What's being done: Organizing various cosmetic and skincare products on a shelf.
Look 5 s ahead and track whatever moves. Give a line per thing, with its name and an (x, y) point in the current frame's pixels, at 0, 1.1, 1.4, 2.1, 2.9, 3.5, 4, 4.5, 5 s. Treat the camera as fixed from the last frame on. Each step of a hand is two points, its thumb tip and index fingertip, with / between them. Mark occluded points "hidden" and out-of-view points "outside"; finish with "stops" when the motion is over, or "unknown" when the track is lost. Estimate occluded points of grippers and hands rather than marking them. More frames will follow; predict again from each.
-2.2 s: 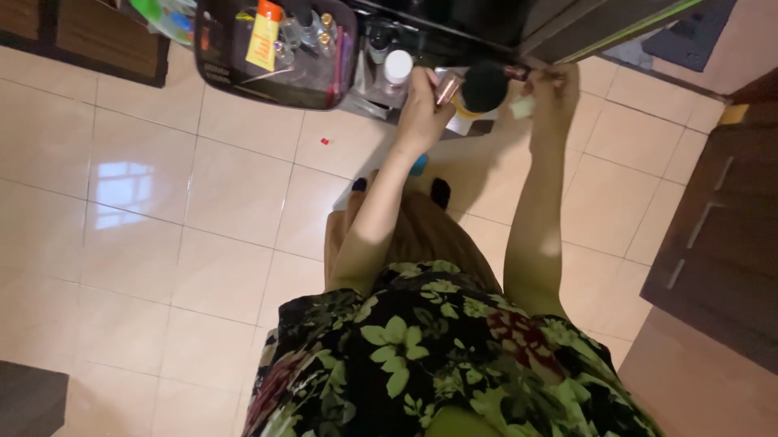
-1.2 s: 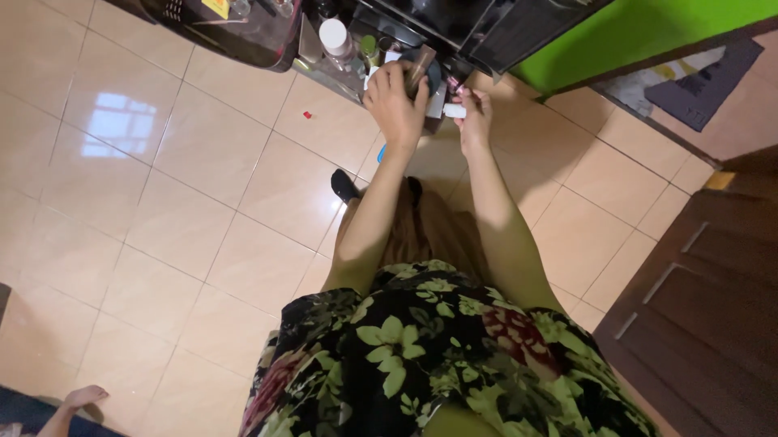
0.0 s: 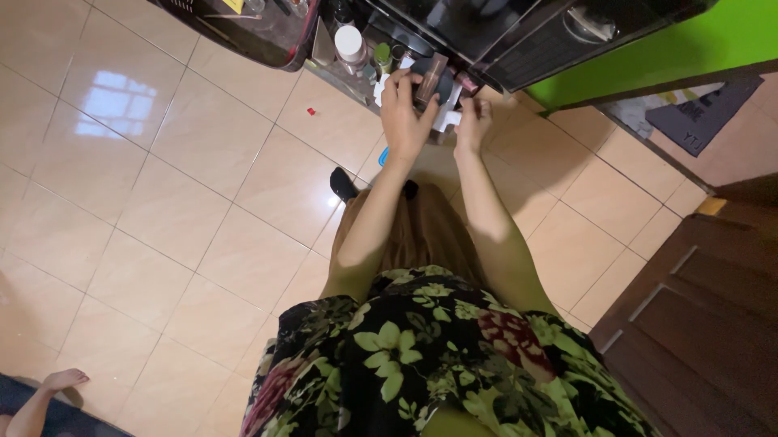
pink metallic lip tube: (467, 83) (483, 142) stops
brown-gold cosmetic tube: (429, 80) (430, 84) (431, 85) (435, 87) (437, 90) (404, 173) stops
round black compact: (433, 81) (428, 82) (429, 84) (429, 88) (434, 92) (398, 170) stops
yellow tube with orange cap: (233, 4) (233, 4) (233, 4) (233, 4) (233, 4) (233, 4) (233, 4) (294, 24) (305, 32)
clear bottle with black cap: (291, 30) (291, 30) (291, 30) (291, 30) (291, 30) (291, 30) (291, 30) (331, 40) (337, 47)
small white tissue: (452, 118) (440, 126) (440, 126) (445, 119) (453, 121) (436, 122) (346, 105) hidden hidden
left hand: (437, 97)/(417, 78) (432, 102)/(409, 69) (439, 101)/(401, 60) (422, 89)/(396, 75) (412, 85)/(400, 80) (372, 92)/(360, 84) (269, 63)/(266, 58) (302, 52)/(275, 11) (302, 54)/(292, 40)
right hand: (465, 97)/(467, 102) (451, 86)/(442, 97) (452, 86)/(441, 103) (452, 81)/(448, 103) (465, 75)/(451, 92) (434, 66)/(443, 86) (328, 62)/(332, 54) (336, 45)/(339, 12) (349, 52)/(353, 30)

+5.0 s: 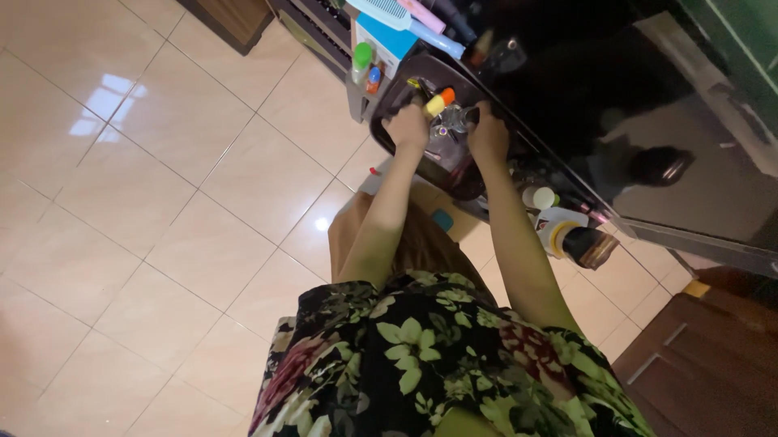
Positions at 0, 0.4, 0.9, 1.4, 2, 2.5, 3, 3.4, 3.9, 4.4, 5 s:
yellow tube with orange cap: (439, 102) (440, 97) (424, 125) (413, 154) (370, 201) (376, 240) (419, 206) (454, 184) (499, 161) (500, 151) (490, 140)
clear bottle with black cap: (459, 118) (477, 125) (481, 148) (477, 168) (463, 211) (438, 234) (470, 217) (500, 206) (525, 199) (507, 177) (484, 159)
small white tissue: hidden hidden (487, 178) (492, 200) (501, 227) hidden hidden hidden hidden hidden hidden
left hand: (425, 118)/(418, 104) (441, 99)/(432, 87) (420, 114)/(412, 102) (412, 136)/(403, 114) (369, 176)/(358, 156) (375, 216)/(373, 199) (419, 194)/(415, 186) (449, 179)/(444, 173) (487, 164)/(491, 156) (489, 157)/(493, 148) (484, 148)/(486, 138)
right hand: (469, 124)/(478, 106) (481, 124)/(493, 111) (481, 145)/(495, 133) (489, 165)/(505, 150) (471, 205)/(488, 196) (436, 231)/(455, 221) (467, 214)/(484, 204) (498, 204)/(513, 204) (524, 200)/(537, 198) (506, 176)/(518, 176) (495, 158)/(486, 158)

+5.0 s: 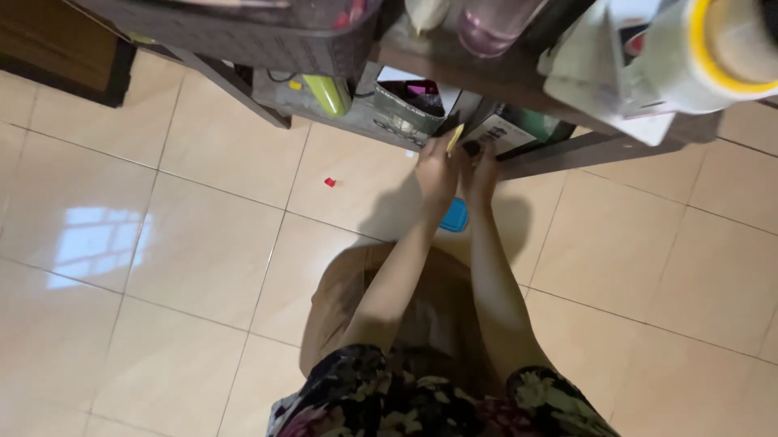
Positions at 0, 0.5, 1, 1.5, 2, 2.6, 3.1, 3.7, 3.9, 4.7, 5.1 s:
yellow tube with orange cap: (455, 140) hidden hidden hidden hidden hidden hidden (217, 104) (217, 104) hidden hidden
clear bottle with black cap: (470, 149) (447, 149) hidden hidden hidden hidden hidden (312, 141) (312, 141) hidden hidden
dark plastic basket: (243, 30) (243, 30) (243, 30) (243, 30) (191, 53) (218, 68) (165, 118) (32, 82) (80, 74) (210, 94) (279, 114)
small glass bottle with silver-purple cap: hidden hidden hidden hidden hidden hidden hidden (67, 82) (84, 96) outside outside
small glass bottle with gold cap: hidden hidden hidden hidden hidden hidden hidden outside (101, 12) (287, 90) (360, 116)
small glass bottle with gold cap: hidden hidden hidden hidden hidden hidden hidden (122, 24) (146, 42) (291, 114) (350, 136)
small clear vial with gold cap: hidden hidden hidden hidden hidden hidden hidden (61, 30) (76, 45) (247, 82) (318, 106)
left hand: (456, 147)/(453, 132) (446, 155)/(438, 147) (434, 164)/(422, 141) (227, 49)/(200, 39) (177, 58)/(205, 34) (174, 67)/(195, 43) (145, 151)/(150, 114) (113, 163)/(77, 152) (115, 180)/(72, 161) (182, 191)/(148, 175) (246, 196)/(220, 180)
right hand: (483, 142)/(472, 147) (441, 151)/(455, 134) (439, 161)/(455, 150) (269, 68)/(293, 2) (237, 65)/(270, 58) (237, 63)/(264, 40) (219, 144)/(238, 130) (116, 118)/(125, 80) (52, 138)/outside outside outside

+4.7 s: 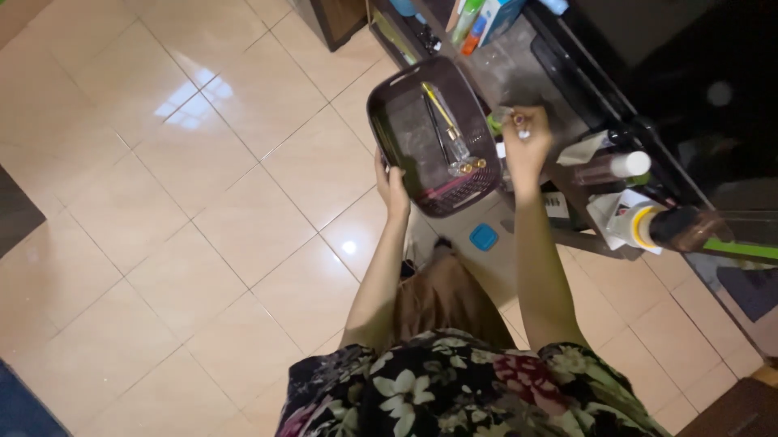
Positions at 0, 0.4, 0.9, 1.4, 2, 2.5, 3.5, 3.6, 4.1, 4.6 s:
dark plastic basket: (434, 136) (448, 159) (450, 155) (452, 154) (443, 154) (448, 142) (440, 145) (443, 145) (453, 147) (457, 148)
small glass bottle with silver-purple cap: (519, 123) (520, 126) (523, 136) stops
small glass bottle with gold cap: (478, 164) (497, 192) (508, 191) (525, 173) (544, 154) hidden hidden hidden (593, 175) (593, 175)
small glass bottle with gold cap: (464, 169) (473, 191) (478, 188) (479, 185) (486, 174) (490, 164) (552, 128) (552, 132) (547, 124) (541, 116)
small clear vial with gold cap: (457, 144) (470, 169) (479, 164) (483, 162) (474, 160) (478, 149) (473, 150) (476, 152) (482, 156) hidden
left hand: (394, 167)/(377, 148) (408, 185)/(394, 167) (410, 184)/(396, 165) (416, 178)/(401, 160) (408, 183)/(393, 168) (413, 177)/(397, 163) (406, 175)/(392, 160) (407, 175)/(393, 160) (415, 174)/(400, 157) (419, 178)/(405, 159)
right hand: (502, 121)/(510, 116) (513, 124)/(521, 118) (517, 140)/(526, 126) (477, 184)/(484, 172) (530, 144)/(537, 142) (514, 139)/(524, 129) (548, 124)/(554, 123) (548, 131)/(555, 128) (540, 114)/(543, 114) (479, 143)/(481, 145)

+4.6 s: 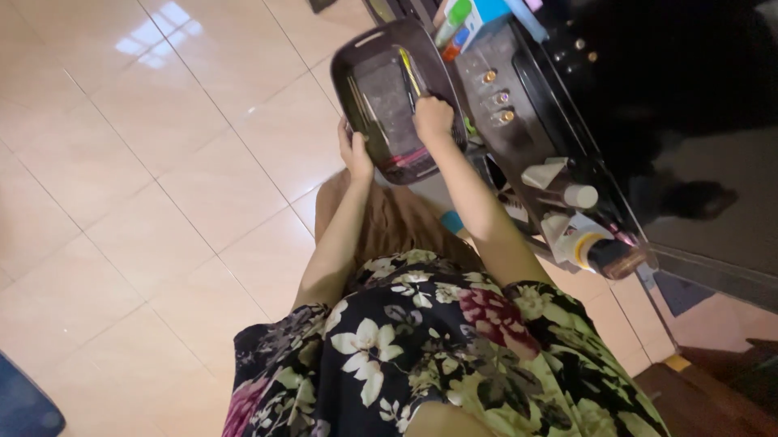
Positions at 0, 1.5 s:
right hand: (424, 102)/(427, 104) (425, 88)/(438, 79)

